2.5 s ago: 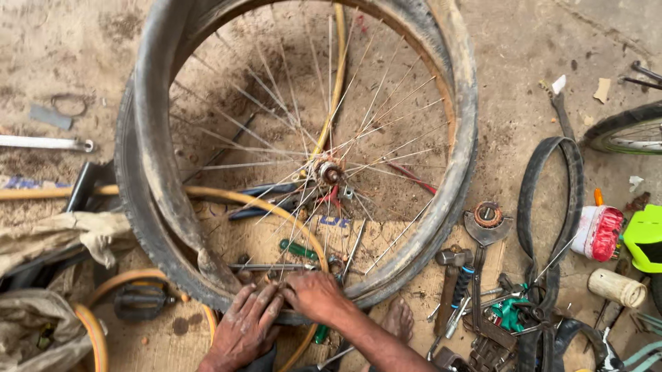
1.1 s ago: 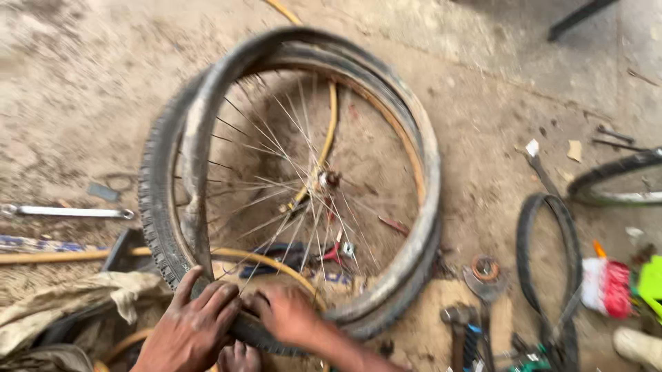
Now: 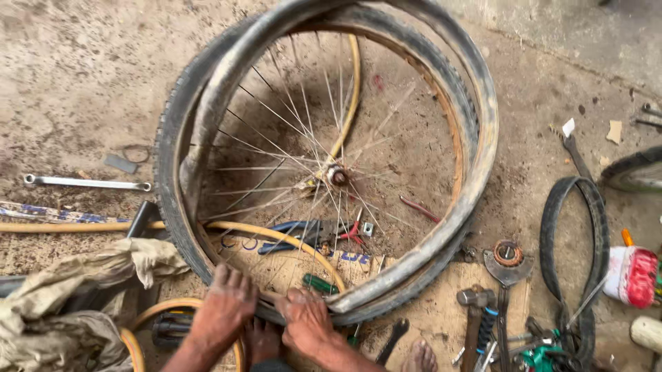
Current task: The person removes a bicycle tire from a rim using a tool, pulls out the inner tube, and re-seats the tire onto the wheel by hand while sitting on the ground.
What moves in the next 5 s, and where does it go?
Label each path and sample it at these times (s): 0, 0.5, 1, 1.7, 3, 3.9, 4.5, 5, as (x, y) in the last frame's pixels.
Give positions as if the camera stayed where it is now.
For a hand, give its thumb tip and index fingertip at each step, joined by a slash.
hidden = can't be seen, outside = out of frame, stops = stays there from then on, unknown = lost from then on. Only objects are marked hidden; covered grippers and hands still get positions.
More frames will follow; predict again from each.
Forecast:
spoked bicycle wheel with tire: (335, 176) (342, 177) (336, 164) (331, 163) (339, 170) (327, 171) (337, 168) (333, 160)
dusty gray inner tube: (488, 134) (483, 149) (468, 166) (486, 157) (476, 181) (491, 175) (469, 186) (469, 185)
left hand: (238, 301)/(252, 281) (250, 320)/(260, 290) (275, 326)/(298, 306) (252, 320)/(259, 306) (255, 326)/(266, 306) (205, 323)/(228, 294) (272, 329)/(280, 315) (255, 323)/(271, 300)
right hand: (295, 327)/(281, 307) (344, 325)/(321, 299) (337, 331)/(326, 303) (326, 339)/(293, 317) (320, 350)/(307, 316) (288, 356)/(276, 317) (317, 322)/(309, 312) (307, 317)/(295, 306)

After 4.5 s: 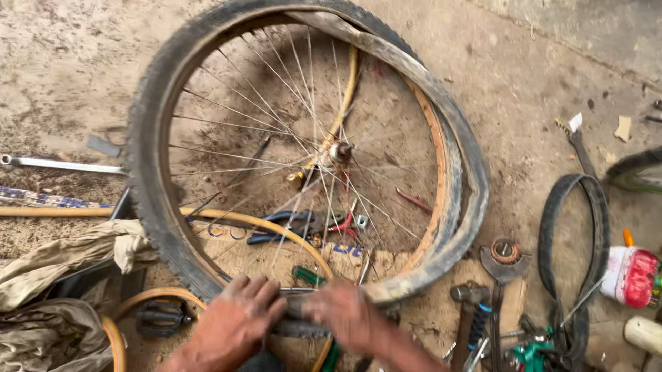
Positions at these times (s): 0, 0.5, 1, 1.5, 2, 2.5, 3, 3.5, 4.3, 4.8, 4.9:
spoked bicycle wheel with tire: (338, 152) (334, 144) (335, 159) (323, 158) (333, 156) (338, 140) (330, 166) (334, 158) (341, 154) stops
dusty gray inner tube: (478, 176) (478, 175) (486, 185) (498, 190) (480, 199) (474, 199) (472, 190) (448, 184) (455, 201) (448, 219) (444, 228)
left hand: (267, 317)/(275, 302) (249, 311)/(266, 288) (244, 315)/(256, 297) (235, 312)/(248, 295) (271, 333)/(292, 298) (262, 325)/(268, 293) (222, 299)/(241, 275) (259, 330)/(275, 282) (238, 291)/(254, 272) (221, 303)/(253, 268) (239, 312)/(269, 274)
right hand: (313, 311)/(305, 300) (303, 306)/(292, 293) (293, 332)/(271, 312) (269, 339)/(263, 313) (324, 308)/(311, 293) (318, 316)/(306, 313) (302, 331)/(292, 310) (327, 306)/(303, 293) (288, 323)/(273, 308) (313, 324)/(304, 294) (318, 323)/(306, 297)

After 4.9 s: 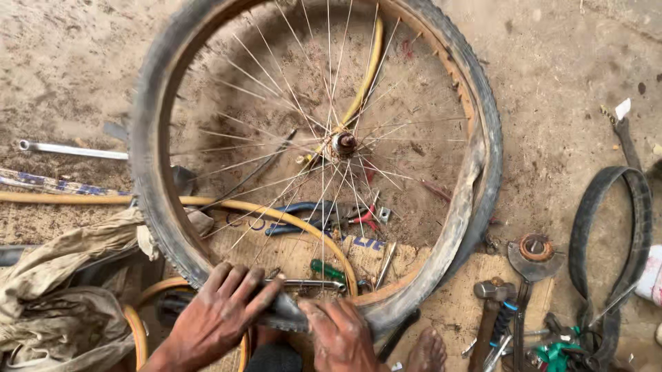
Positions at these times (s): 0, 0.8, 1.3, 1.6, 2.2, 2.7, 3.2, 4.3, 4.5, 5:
spoked bicycle wheel with tire: (342, 144) (344, 157) (349, 152) (353, 149) (352, 136) (339, 156) (331, 166) (335, 167) (327, 167) (333, 179)
dusty gray inner tube: (455, 227) (447, 247) (427, 256) (419, 265) (432, 257) (395, 269) (370, 285) (336, 300) (333, 297) hidden
left hand: (238, 307)/(269, 270) (228, 301)/(256, 275) (183, 282)/(201, 252) (257, 327)/(276, 294) (241, 305)/(246, 301) (214, 301)/(226, 282) (258, 328)/(276, 299) (264, 339)/(264, 299) (273, 334)/(291, 302) (281, 336)/(289, 321)
right hand: (318, 322)/(306, 295) (306, 341)/(271, 315) (302, 319)/(293, 294) (302, 335)/(300, 305) (299, 321)/(286, 319) (276, 326)/(272, 305) (322, 337)/(306, 299) (323, 337)/(315, 308) (324, 327)/(307, 302) (325, 332)/(318, 332)

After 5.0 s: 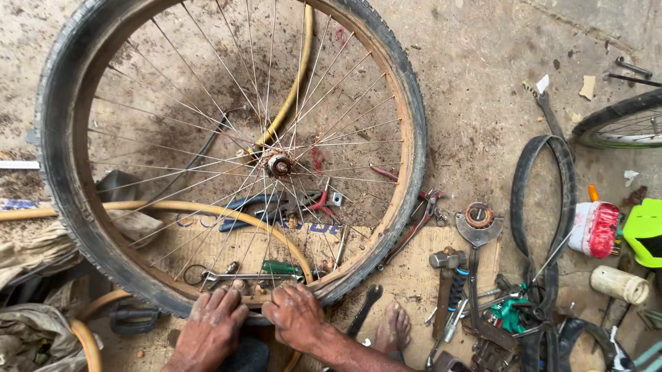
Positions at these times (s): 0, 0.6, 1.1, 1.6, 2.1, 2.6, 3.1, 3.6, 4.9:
spoked bicycle wheel with tire: (277, 164) (273, 154) (275, 158) (272, 162) (274, 149) (283, 135) (290, 156) (282, 143) (299, 149)
left hand: (238, 322)/(245, 307) (243, 320)/(250, 288) (247, 319)/(249, 306) (242, 321)/(238, 289) (187, 288)/(163, 286) (170, 287)/(174, 265) (130, 228)/(110, 223) (175, 282)/(179, 270) (193, 279)/(190, 272)
right hand: (283, 312)/(277, 314) (283, 314)/(274, 288) (287, 320)/(278, 305) (280, 319)/(266, 299) (244, 312)/(244, 291) (243, 320)/(240, 297) (265, 323)/(257, 301) (303, 304)/(306, 298) (225, 322)/(203, 290)

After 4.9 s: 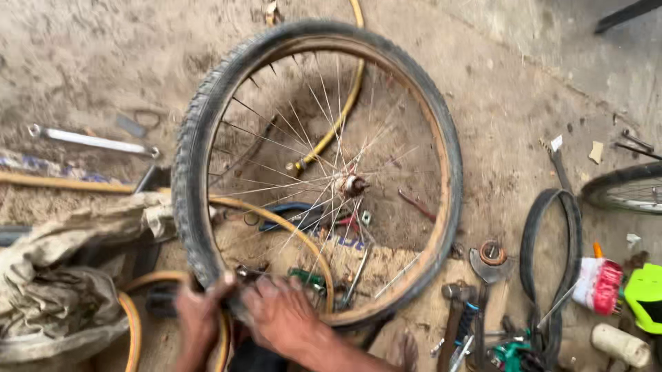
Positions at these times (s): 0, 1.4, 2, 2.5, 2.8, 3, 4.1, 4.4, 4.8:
spoked bicycle wheel with tire: (350, 186) (346, 184) (345, 193) (353, 185) (343, 182) (344, 193) (344, 169) (344, 183) (349, 178)
left hand: (236, 283)/(227, 277) (243, 279)/(230, 286) (239, 257)/(219, 275) (233, 272)/(231, 262) (236, 276)/(216, 272) (242, 257)/(202, 252) (244, 261)/(231, 274) (235, 247)/(209, 249) (233, 262)/(229, 254)
right hand: (261, 328)/(246, 294) (246, 321)/(254, 311) (252, 309)/(253, 282) (249, 301)/(256, 287) (266, 316)/(263, 289) (248, 300)/(255, 271) (262, 306)/(266, 283) (226, 288)/(242, 270) (241, 295)/(251, 285)

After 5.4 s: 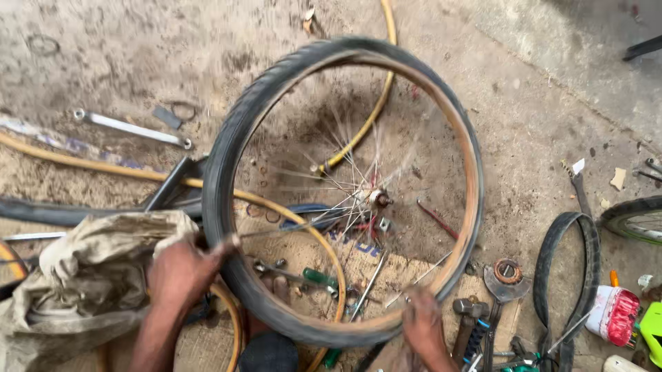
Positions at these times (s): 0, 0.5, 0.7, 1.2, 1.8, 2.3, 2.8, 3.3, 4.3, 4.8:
spoked bicycle wheel with tire: (372, 197) (378, 206) (375, 208) (372, 216) (377, 199) (378, 210) (376, 213) (378, 219) (373, 216) (379, 226)
left hand: (237, 244)/(213, 246) (268, 143)/(230, 133) (258, 157)/(228, 146) (240, 160)/(223, 146) (257, 214)/(231, 209) (254, 226)/(244, 208) (242, 215)/(246, 205) (245, 179)/(222, 175) (250, 220)/(216, 208) (256, 227)/(236, 221)
right hand: (404, 301)/(402, 288) (410, 269)/(434, 252) (409, 272)/(430, 254) (412, 273)/(432, 254) (251, 250)/(263, 249) (245, 260)/(254, 255) (233, 249)/(247, 251) (237, 243)/(244, 240) (264, 300)/(274, 285) (247, 260)/(246, 260)

